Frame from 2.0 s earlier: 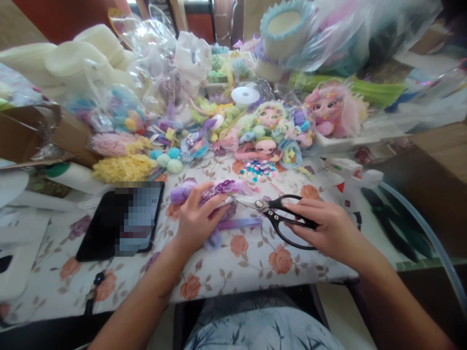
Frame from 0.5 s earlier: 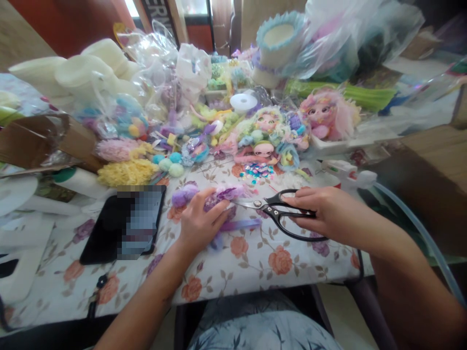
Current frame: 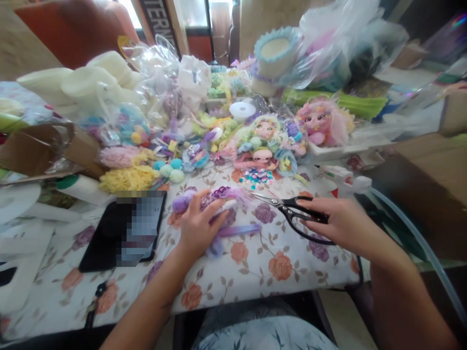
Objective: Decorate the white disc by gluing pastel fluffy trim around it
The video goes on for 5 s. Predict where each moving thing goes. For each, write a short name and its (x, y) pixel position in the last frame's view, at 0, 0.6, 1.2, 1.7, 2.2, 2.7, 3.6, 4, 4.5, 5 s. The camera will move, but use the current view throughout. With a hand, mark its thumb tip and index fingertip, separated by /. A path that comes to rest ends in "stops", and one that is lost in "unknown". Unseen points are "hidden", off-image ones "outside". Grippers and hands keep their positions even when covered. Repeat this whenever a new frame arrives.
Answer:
white disc with purple fluffy trim: (225, 200) (222, 198) (211, 199) (222, 198) (233, 200) (237, 200) (236, 201) (236, 201) (236, 200) (253, 185)
black-handled scissors: (290, 209) (296, 224) (262, 206) (290, 206) stops
left hand: (224, 209)/(222, 202) (219, 204)/(215, 198) (211, 206)/(201, 201) (222, 209)/(215, 204) (237, 213)/(232, 205) (236, 218)/(237, 212) (239, 222)/(238, 215) (239, 222)/(238, 215) (240, 222)/(238, 214) (260, 211)/(256, 197)
right hand: (305, 217)/(292, 207) (303, 231)/(296, 221) (257, 208)/(260, 202) (238, 199)/(225, 206) (242, 198)/(236, 202) (243, 200)/(240, 195) (243, 203)/(240, 198) (242, 203)/(241, 199) (243, 203)/(240, 198) (260, 186)/(258, 189)

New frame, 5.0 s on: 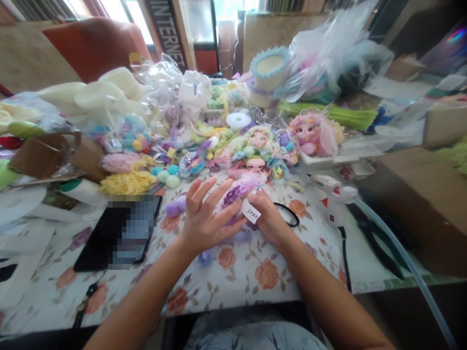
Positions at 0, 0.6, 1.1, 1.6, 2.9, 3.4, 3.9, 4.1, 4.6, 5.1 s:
left hand: (246, 218)/(241, 205) (231, 205)/(234, 206) (230, 200)/(227, 196) (232, 204)/(222, 179) (233, 197)/(228, 184) (231, 198)/(232, 188) (228, 195)/(231, 190) (223, 188)/(227, 184) (213, 194)/(211, 179) (228, 199)/(229, 185)
right hand: (246, 194)/(246, 197) (240, 198)/(241, 200) (241, 197)/(244, 198) (239, 200)/(243, 199) (240, 197)/(240, 199) (238, 198)/(244, 198) (237, 199)/(243, 198) (238, 198)/(243, 198) (247, 191)/(240, 198) (245, 194)/(239, 200)

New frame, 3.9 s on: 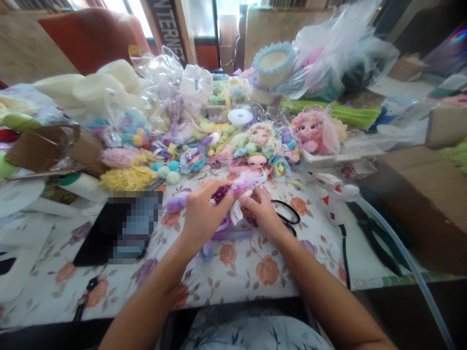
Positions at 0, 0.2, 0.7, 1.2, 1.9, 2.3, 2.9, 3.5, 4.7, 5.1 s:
white disc with purple fluffy trim: (239, 189) (240, 189) (237, 191) (240, 191) (237, 191) (238, 191) (230, 196) (231, 193) (231, 193) (235, 190)
left hand: (230, 191)/(233, 186) (225, 184)/(229, 180) (216, 189)/(213, 174) (230, 195)/(231, 181) (233, 196)/(224, 179) (227, 200)/(227, 185) (223, 216)/(228, 208) (233, 209)/(236, 196) (231, 205)/(227, 201) (221, 205)/(219, 209)
right hand: (239, 196)/(244, 194) (240, 195)/(245, 195) (249, 187)/(242, 195) (248, 190)/(241, 196) (245, 192)/(244, 195) (245, 191)/(241, 197) (247, 187)/(232, 197) (247, 188)/(237, 197) (248, 188)/(238, 196) (251, 184)/(234, 193)

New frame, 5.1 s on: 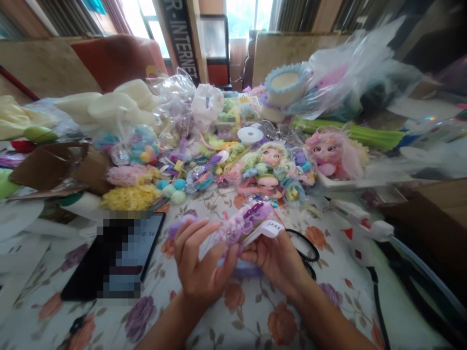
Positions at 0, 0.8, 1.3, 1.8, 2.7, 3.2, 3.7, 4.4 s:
white disc with purple fluffy trim: (247, 225) (231, 239) (235, 231) (232, 231) (210, 210) (216, 220) (215, 222) (209, 217)
white hot glue gun: (360, 223) (360, 223) (360, 223) (360, 223) (360, 223) (360, 223) (385, 231) (255, 245)
left hand: (230, 242)/(228, 249) (229, 236)/(227, 225) (243, 239)/(227, 212) (242, 239)/(202, 205) (216, 218)/(200, 209) (223, 231)/(205, 224) (222, 231)/(199, 219) (217, 227)/(200, 209)
right hand: (266, 220)/(245, 226) (246, 236)/(245, 234) (248, 234)/(249, 231) (250, 231)/(240, 235) (243, 245)/(228, 245) (363, 259)/(375, 249) (361, 237)/(358, 247) (244, 268)/(244, 269)

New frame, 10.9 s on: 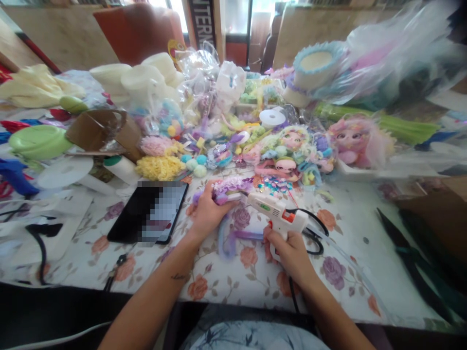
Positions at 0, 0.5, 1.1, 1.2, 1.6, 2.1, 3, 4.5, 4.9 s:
white hot glue gun: (277, 212) (278, 213) (274, 212) (274, 212) (278, 211) (277, 214) (279, 213) (284, 214) (287, 216)
right hand: (262, 229)/(266, 244) (263, 230)/(265, 245) (262, 229)/(264, 242) (262, 230)/(264, 242) (265, 228)/(263, 232) (264, 230)/(265, 241) (266, 230)/(267, 244) (269, 233)/(270, 248) (271, 233)/(273, 249)

